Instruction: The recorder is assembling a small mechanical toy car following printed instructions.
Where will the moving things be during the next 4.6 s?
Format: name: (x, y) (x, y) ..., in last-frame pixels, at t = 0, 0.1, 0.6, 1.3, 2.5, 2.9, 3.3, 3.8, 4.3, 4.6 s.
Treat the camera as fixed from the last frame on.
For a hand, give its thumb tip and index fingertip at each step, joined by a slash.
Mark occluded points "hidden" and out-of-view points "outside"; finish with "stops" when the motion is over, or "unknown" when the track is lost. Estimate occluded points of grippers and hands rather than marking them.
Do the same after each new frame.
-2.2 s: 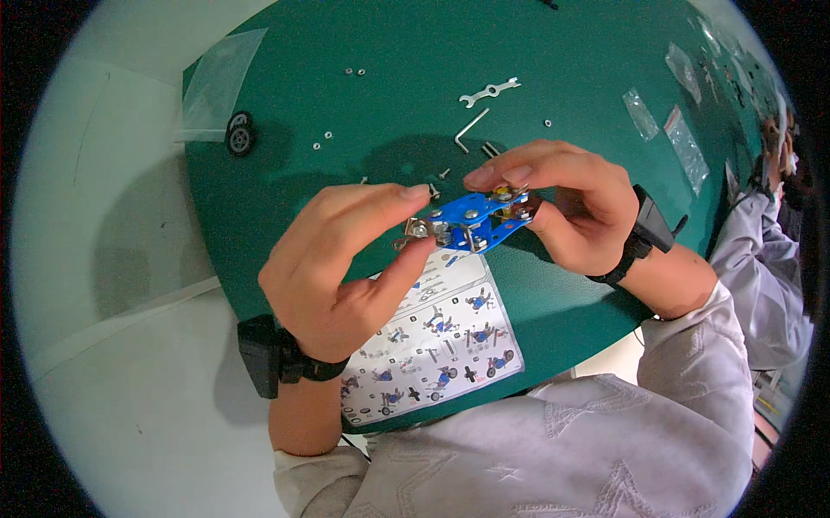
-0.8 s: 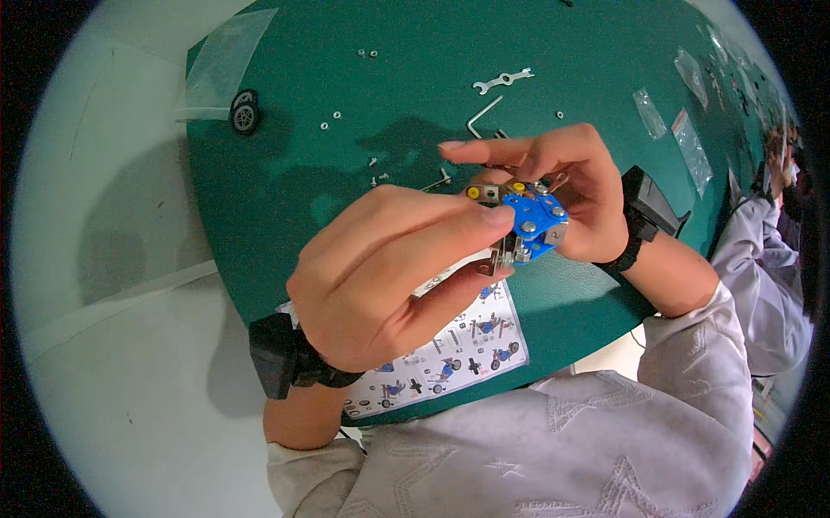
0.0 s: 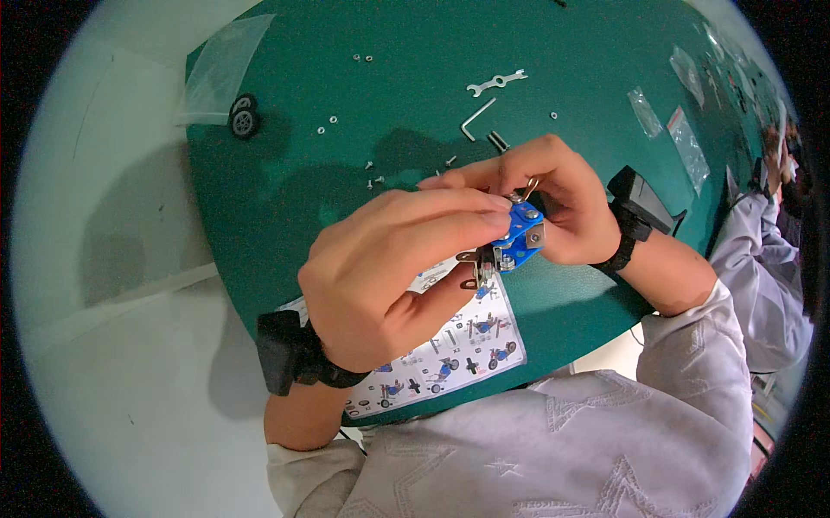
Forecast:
blue and metal toy vehicle assembly: (516, 237) (518, 238) (516, 236) (514, 242) (522, 240) (520, 237) (515, 240) (504, 238) (495, 212) (494, 216)
left hand: (459, 266)/(486, 218) (459, 267)/(489, 220) (463, 265)/(484, 212) (485, 271)/(493, 220) (480, 269)/(495, 219) (469, 267)/(489, 215) (459, 268)/(481, 217) (462, 264)/(471, 206) (435, 230)/(437, 158) (428, 219)/(435, 163)
right hand: (499, 223)/(495, 188) (498, 222)/(492, 188) (496, 223)/(487, 184) (492, 228)/(487, 190) (500, 219)/(495, 188) (492, 231)/(488, 192) (526, 238)/(526, 193) (509, 248)/(499, 194) (513, 220)/(477, 185) (519, 203)/(463, 206)

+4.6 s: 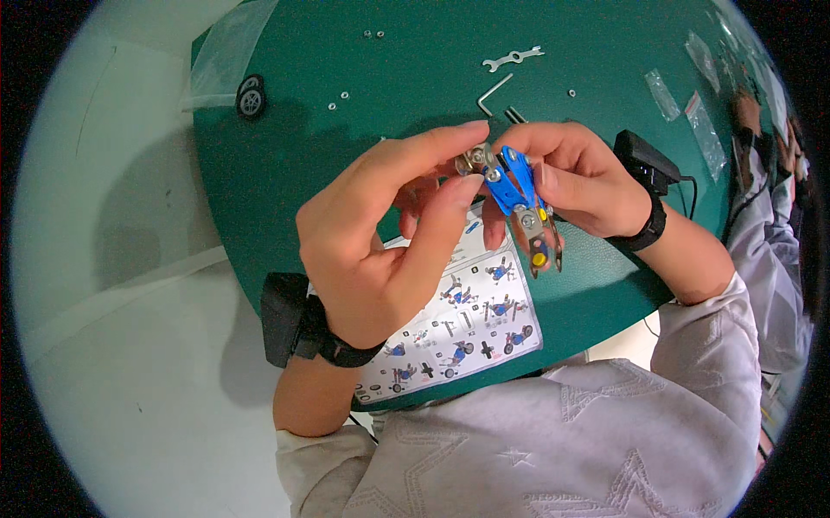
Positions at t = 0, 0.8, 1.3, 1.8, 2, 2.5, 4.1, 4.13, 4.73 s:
blue and metal toy vehicle assembly: (514, 190) (531, 197) (524, 196) (521, 197) (520, 196) (520, 198) (502, 200) (499, 199) (449, 159)
left hand: (445, 193)/(452, 134) (445, 218)/(472, 199) (464, 224)/(472, 200) (472, 222)/(476, 209) (471, 225)/(477, 206) (468, 222)/(478, 202) (468, 208)/(482, 157) (466, 206)/(485, 155) (412, 144)/(412, 117)
right hand: (540, 176)/(482, 181) (553, 217)/(513, 158) (535, 217)/(501, 161) (536, 219)/(508, 160) (534, 215)/(506, 161) (534, 206)/(505, 162) (514, 226)/(504, 179) (512, 227)/(503, 180) (527, 70)/(527, 53)

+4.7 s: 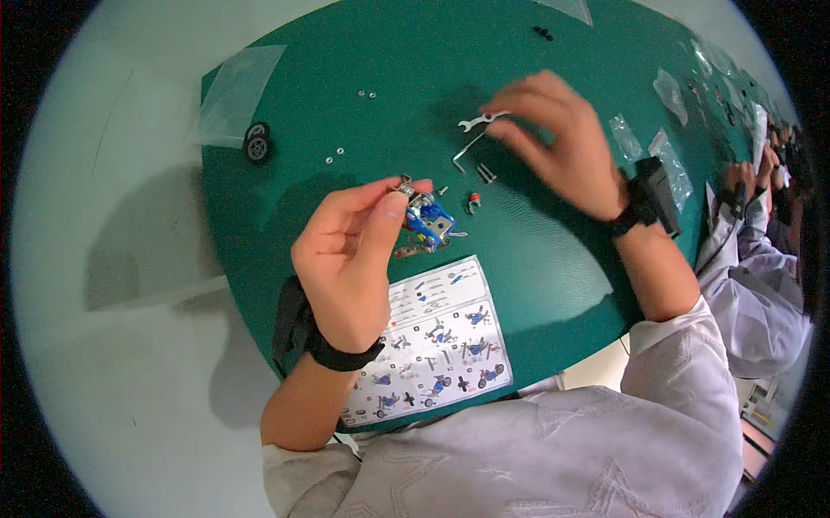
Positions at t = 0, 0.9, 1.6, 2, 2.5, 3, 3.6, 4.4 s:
blue and metal toy vehicle assembly: (425, 219) (445, 236) (446, 262) (447, 260) (445, 255) (465, 276) (446, 260) (447, 268)
small flat silver wrench: (484, 119) (484, 210) (482, 217) (479, 219) (479, 224) (504, 203) (486, 221) (486, 226)
left hand: (394, 206)/(394, 182) (414, 220)/(413, 207) (416, 224)/(430, 216) (414, 221)/(430, 213) (421, 229)/(427, 217) (457, 243)/(459, 238) (424, 227)/(422, 222) (428, 237)/(428, 229)
right hand: (497, 132)/(497, 115) (515, 195)/(491, 193) (510, 206)/(486, 201) (500, 214)/(490, 205) (490, 219)/(484, 221) (509, 209)/(501, 208) (506, 211)/(491, 203) (511, 214)/(491, 214)

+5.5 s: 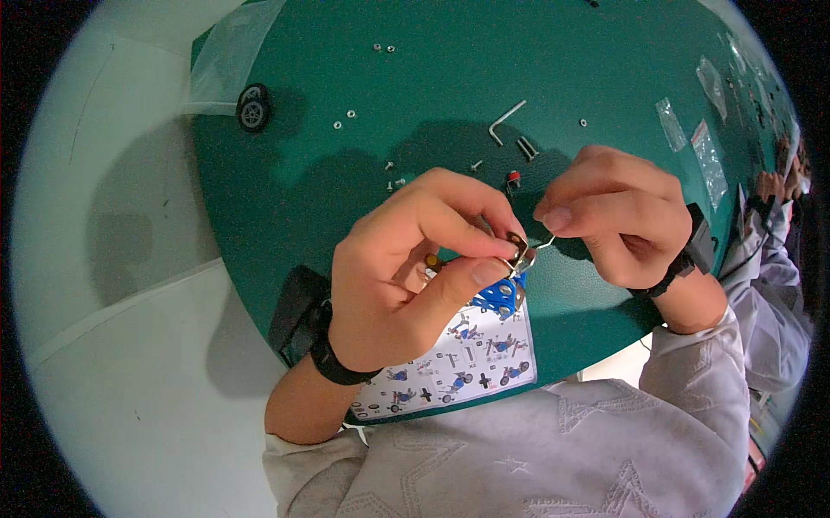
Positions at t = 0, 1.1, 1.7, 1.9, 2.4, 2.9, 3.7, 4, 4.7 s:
blue and metal toy vehicle assembly: (498, 287) (307, 143) (328, 168) (304, 158) (272, 163) (296, 157) (457, 186) (523, 134) (500, 258)
small flat silver wrench: (549, 238) hidden (551, 71) (554, 69) (565, 60) stops
left hand: (501, 271)/(489, 256) (300, 138)/(278, 112) (308, 139)/(303, 135) (269, 136)/(264, 126) (236, 136)/(238, 128) (270, 134)/(269, 110) (431, 209)/(411, 117) (233, 188)/(231, 127) (384, 374)/(368, 315)
right hand: (572, 209)/(549, 219) (572, 54)/(576, 51) (566, 67)/(563, 59) (568, 66)/(564, 58) (589, 43)/(578, 37) (708, 21)/(680, 21) (473, 248)/(469, 209) (533, 156)/(516, 167) (511, 285)/(506, 265)

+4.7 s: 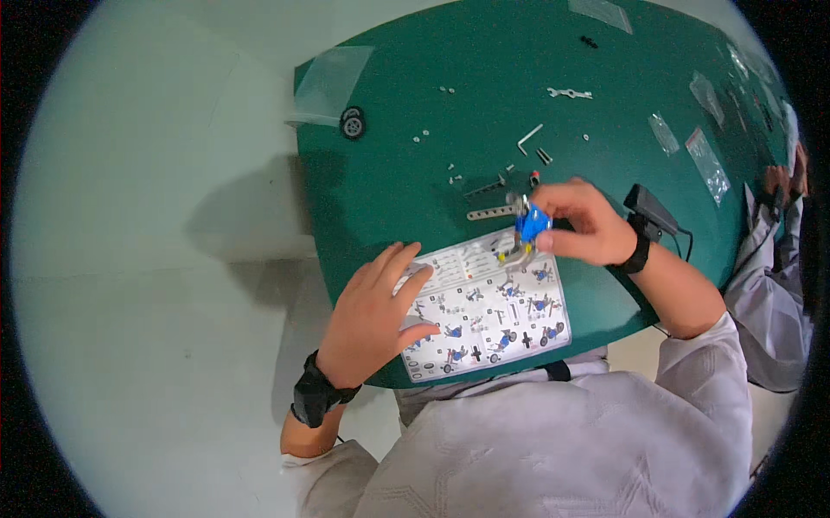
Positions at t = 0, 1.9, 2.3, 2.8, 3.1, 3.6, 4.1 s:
blue and metal toy vehicle assembly: (528, 227) (540, 216) (548, 222) (547, 221) (549, 218) stops
left hand: (435, 334)/(428, 279) (506, 228)/(514, 205) (520, 237)/(516, 204) (517, 241)/(523, 204) (516, 243)/(523, 207) (515, 238)/(517, 200) (516, 236)/(520, 202)
right hand: (536, 244)/(532, 233) (566, 227)/(556, 191) (560, 238)/(558, 194) (561, 232)/(555, 189) stops

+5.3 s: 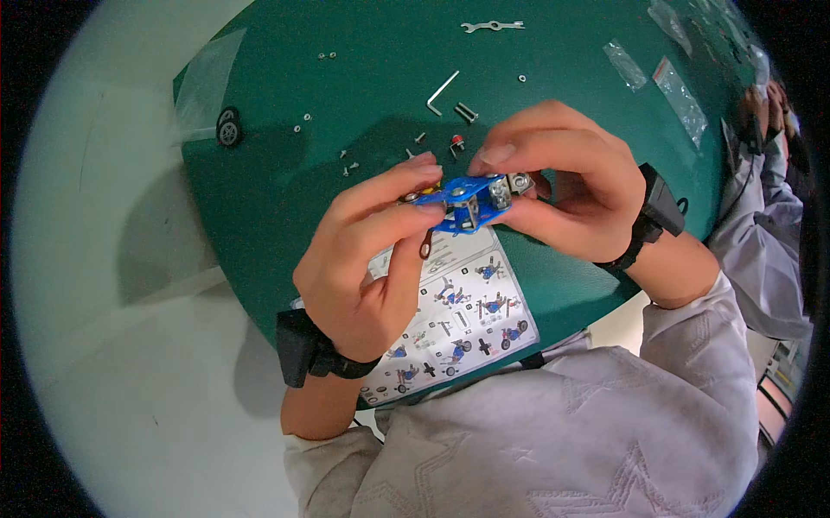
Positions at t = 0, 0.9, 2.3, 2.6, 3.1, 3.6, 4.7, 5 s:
blue and metal toy vehicle assembly: (464, 203) (466, 197) (469, 165) (471, 167) (473, 179) (500, 187) (437, 202) (431, 214)
left hand: (420, 219)/(433, 207) (421, 235)/(411, 223) (431, 233)/(433, 160) (432, 231)/(439, 163) (439, 237)/(442, 186) (444, 237)/(430, 189) (452, 237)/(435, 186) (446, 240)/(445, 204)
right hand: (498, 219)/(484, 162) (493, 205)/(484, 156) (485, 133)/(442, 138) (484, 131)/(434, 153) (483, 138)/(436, 157) (512, 167)/(440, 182) (483, 203)/(448, 169) (490, 194)/(455, 145)

